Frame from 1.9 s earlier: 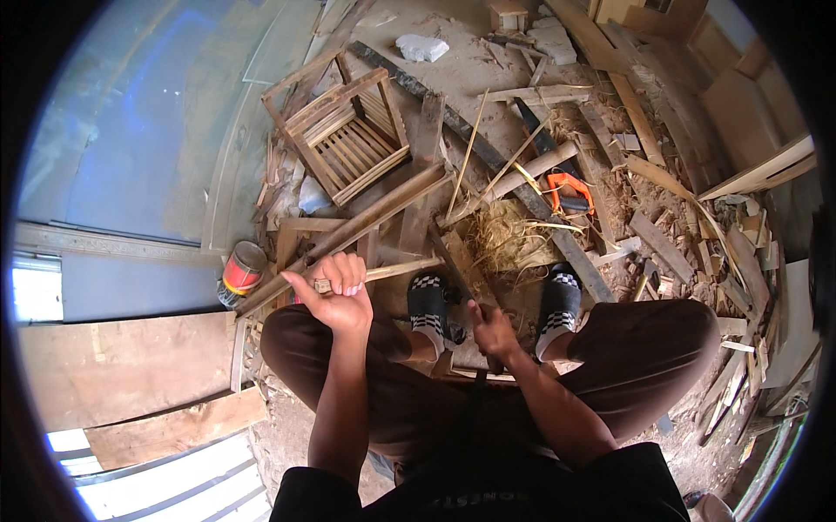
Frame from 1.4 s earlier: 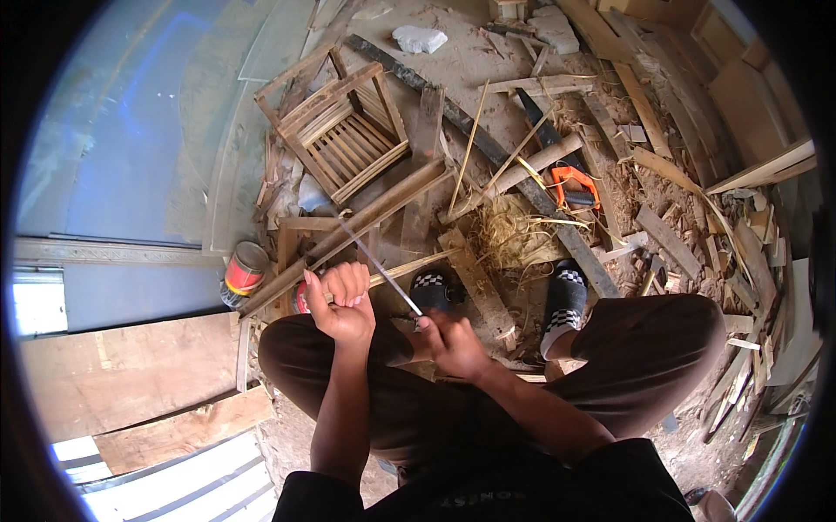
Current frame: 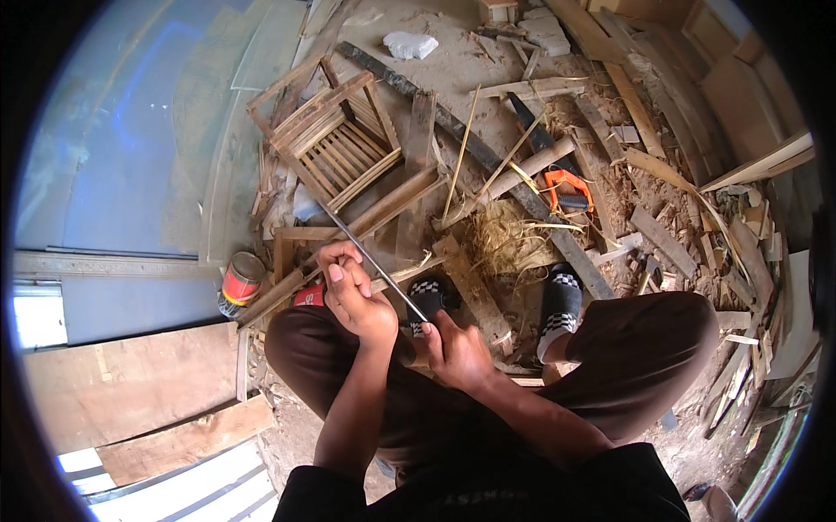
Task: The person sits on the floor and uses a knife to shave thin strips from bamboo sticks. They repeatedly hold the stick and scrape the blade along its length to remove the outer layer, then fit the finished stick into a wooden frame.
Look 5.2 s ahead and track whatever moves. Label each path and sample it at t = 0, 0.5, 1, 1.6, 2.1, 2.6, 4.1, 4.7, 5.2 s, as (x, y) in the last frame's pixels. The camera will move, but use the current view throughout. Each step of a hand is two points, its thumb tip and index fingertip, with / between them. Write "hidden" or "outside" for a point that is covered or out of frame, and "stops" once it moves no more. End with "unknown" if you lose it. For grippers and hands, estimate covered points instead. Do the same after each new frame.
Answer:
long knife with wooden handle: (389, 281) (434, 275) (445, 267) (438, 265) (441, 267) (446, 270) (471, 274) stops
thin bamboo stick: (389, 279) (396, 277) (384, 263) (368, 254) (371, 258) (374, 257) (375, 267) (373, 269) (372, 275)
left hand: (332, 266)/(361, 292) (338, 264)/(371, 262) (330, 239)/(364, 256) (313, 235)/(354, 251) (304, 243)/(347, 256) (298, 247)/(342, 256) (298, 266)/(344, 271) (289, 272)/(332, 276) (282, 277)/(329, 287)
right hand: (429, 322)/(437, 321) (445, 306)/(449, 309) (454, 296)/(457, 304) (452, 292)/(455, 302) (455, 292)/(461, 299) (454, 300)/(461, 306) (477, 297)/(486, 310) (480, 306)/(487, 318) (484, 300)/(489, 309)

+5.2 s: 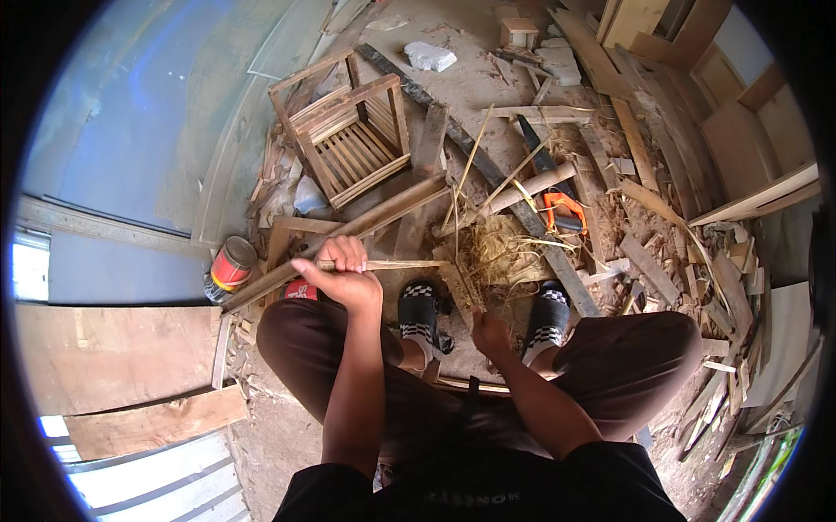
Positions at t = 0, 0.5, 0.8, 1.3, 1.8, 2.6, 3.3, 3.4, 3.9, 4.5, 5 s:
long knife with wooden handle: (468, 287) (441, 276) (432, 270) (433, 274) (418, 276) (443, 275) (403, 263) (416, 267) (432, 269) (453, 284) (438, 269)
thin bamboo stick: (383, 265) (387, 269) (387, 264) (384, 255) (387, 255) (391, 255) (394, 253) (398, 254) (402, 244) stops
left hand: (293, 255)/(337, 272) (314, 254)/(343, 283) (308, 253)/(336, 281) (307, 245)/(334, 273) (314, 240)/(340, 267) (323, 230)/(350, 259) (320, 242)/(359, 260) (321, 241)/(361, 259) (328, 231)/(368, 249) (327, 238)/(369, 253) (340, 240)/(381, 253)
right hand: (474, 309)/(477, 319) (450, 298)/(445, 313) (444, 298)/(442, 310) (440, 299)/(438, 307) (428, 305)/(429, 308) (451, 297)/(450, 312) (427, 303)/(429, 310) (436, 304)/(437, 312) (445, 302)/(443, 313) (455, 300)/(456, 318) (443, 292)/(440, 315)

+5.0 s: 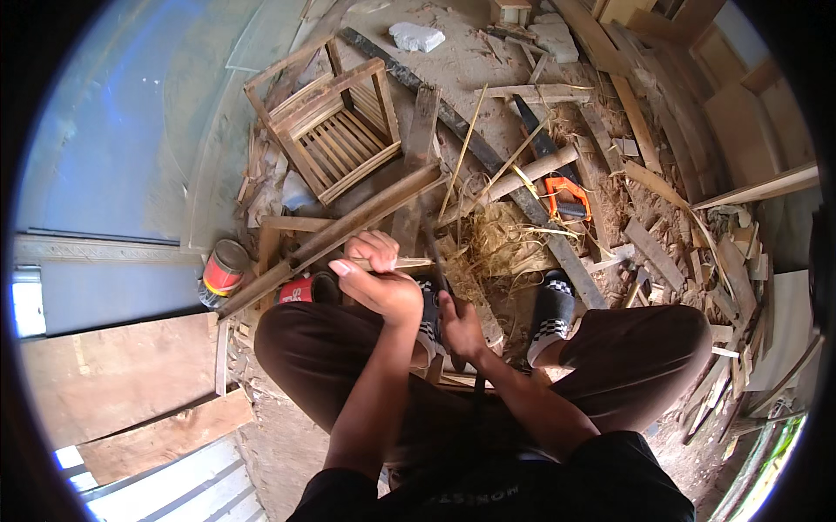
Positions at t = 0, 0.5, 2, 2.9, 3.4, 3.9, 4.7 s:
long knife with wooden handle: (436, 266) (454, 274) (459, 275) (458, 280) (590, 161) (666, 124) (647, 115)
thin bamboo stick: (400, 264) (388, 261) (379, 270) (375, 270) (346, 169) (418, 154) (395, 164)
left hand: (325, 261)/(373, 267) (306, 261)/(356, 266) (278, 280)/(329, 283) (274, 283)/(323, 283) (172, 219)/(199, 220) (210, 174)/(225, 190) (212, 197)/(239, 159)
right hand: (443, 291)/(441, 315) (459, 295)/(454, 321) (465, 299)/(463, 330) (460, 303)/(462, 320) (563, 203)/(561, 226) (645, 153)/(623, 166) (599, 182)/(599, 181)

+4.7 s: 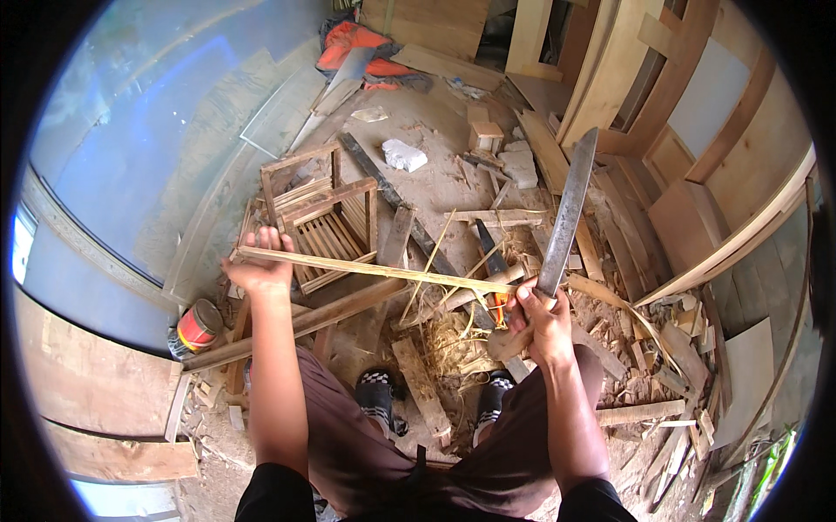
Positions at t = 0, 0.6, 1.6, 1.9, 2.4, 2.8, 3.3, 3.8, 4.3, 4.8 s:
long knife with wooden handle: (560, 238) (510, 269) (517, 254) (517, 268) (529, 275) (446, 334) (387, 376) (389, 366) (404, 351) (403, 364)
thin bamboo stick: (379, 270) (384, 232) (350, 337) (368, 350) (356, 362) (375, 366) (368, 372) (371, 367) (385, 359) (399, 357)
left hand: (225, 258)/(255, 234) (438, 278)/(444, 274) (320, 327)/(337, 329) (342, 335)/(355, 346) (294, 345)/(337, 344) (310, 340)/(333, 374) (306, 353)/(330, 385) (315, 346)/(336, 379) (339, 332)/(359, 368) (346, 326)/(367, 361)
right hand: (521, 289)/(523, 289) (473, 297)/(467, 302) (512, 248)/(497, 267) (517, 262)/(497, 279) (526, 273)/(509, 291) (460, 341)/(436, 371) (403, 411)/(398, 429) (403, 401)/(399, 419) (409, 398)/(406, 409) (416, 392)/(412, 412)

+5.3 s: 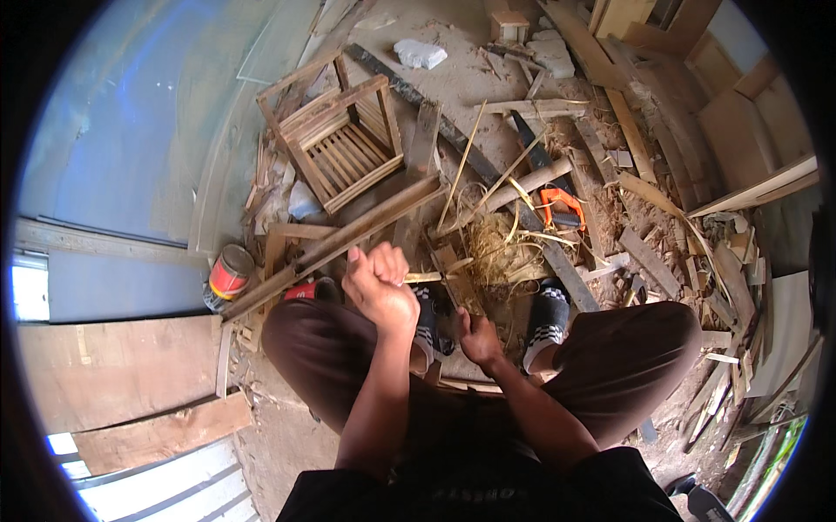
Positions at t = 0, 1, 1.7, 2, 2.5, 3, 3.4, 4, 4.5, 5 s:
long knife with wooden handle: (449, 284) (449, 265) (456, 284) (460, 293) (443, 294) (458, 303) (472, 296) (451, 282) (402, 287) (438, 294)
thin bamboo stick: (415, 278) (409, 282) (416, 280) (404, 281) (407, 286) (407, 281) (408, 279) (396, 276) (402, 274) (406, 271)
left hand: (345, 247)/(374, 281) (343, 253)/(368, 291) (350, 256)/(374, 293) (330, 257)/(358, 292) (339, 264)/(365, 298) (333, 253)/(358, 287) (322, 255)/(349, 288) (310, 272)/(351, 294) (318, 271)/(354, 293) (324, 265)/(359, 289)
right hand: (459, 305)/(458, 325) (461, 301)/(455, 315) (460, 308)/(458, 323) (463, 308)/(460, 328) (454, 319)/(453, 330) (468, 324)/(468, 338) (473, 319)/(473, 338) (461, 310)/(460, 337) (434, 331)/(435, 338) (444, 327)/(446, 334)

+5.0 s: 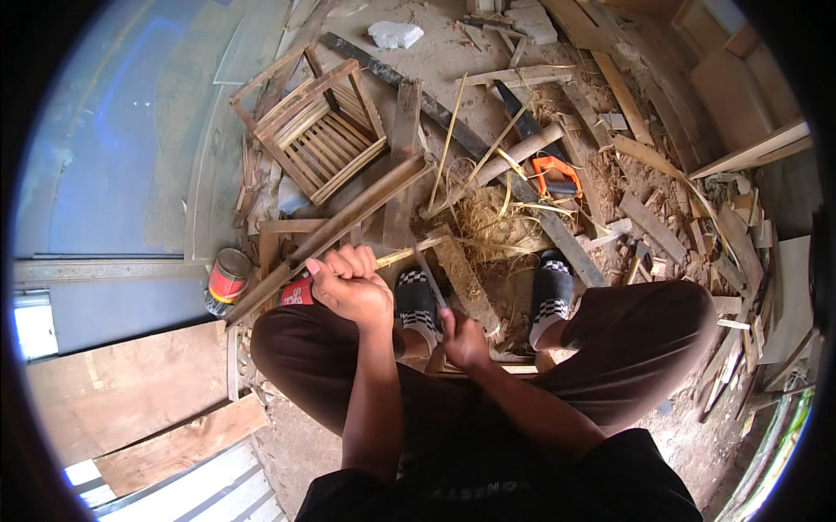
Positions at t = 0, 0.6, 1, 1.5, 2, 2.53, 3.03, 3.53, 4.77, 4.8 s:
long knife with wooden handle: (430, 278) (424, 273) (427, 271) (405, 271) (406, 279) (458, 277) (457, 275) (460, 273) (461, 287) (469, 284)
thin bamboo stick: (387, 260) (379, 253) (380, 251) (387, 249) (379, 250) (373, 249) (372, 248) (382, 249) (359, 270) (362, 268)
left hand: (301, 263)/(340, 284) (295, 247)/(333, 266) (297, 243)/(334, 261) (301, 240)/(337, 259) (292, 242)/(326, 262) (286, 238)/(321, 256) (286, 240)/(319, 252) (302, 255)/(337, 267) (284, 269)/(311, 277) (284, 270)/(309, 278)
right hand: (439, 311)/(443, 318) (440, 312)/(443, 320) (442, 309)/(446, 319) (432, 316)/(435, 319) (439, 310)/(442, 314) (463, 301)/(466, 318) (462, 299)/(467, 319) (465, 295)/(467, 315) (465, 309)/(474, 323) (470, 308)/(479, 323)

